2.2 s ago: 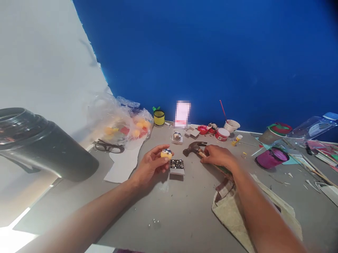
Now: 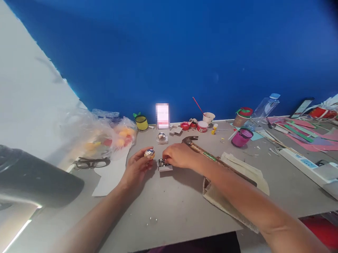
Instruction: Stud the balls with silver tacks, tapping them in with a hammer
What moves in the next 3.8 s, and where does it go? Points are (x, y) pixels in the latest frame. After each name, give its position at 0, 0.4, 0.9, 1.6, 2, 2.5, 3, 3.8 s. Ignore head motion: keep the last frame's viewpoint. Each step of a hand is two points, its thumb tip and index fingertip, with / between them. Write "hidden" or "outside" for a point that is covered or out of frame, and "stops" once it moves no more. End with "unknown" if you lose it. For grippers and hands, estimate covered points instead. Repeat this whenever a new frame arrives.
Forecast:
right hand: (168, 161)/(167, 162) (162, 164)/(161, 164) (162, 163)/(162, 162) (166, 161)/(166, 163) (165, 164)/(166, 163) (167, 160)/(162, 162) (163, 152)/(159, 153) (160, 153)/(162, 151)

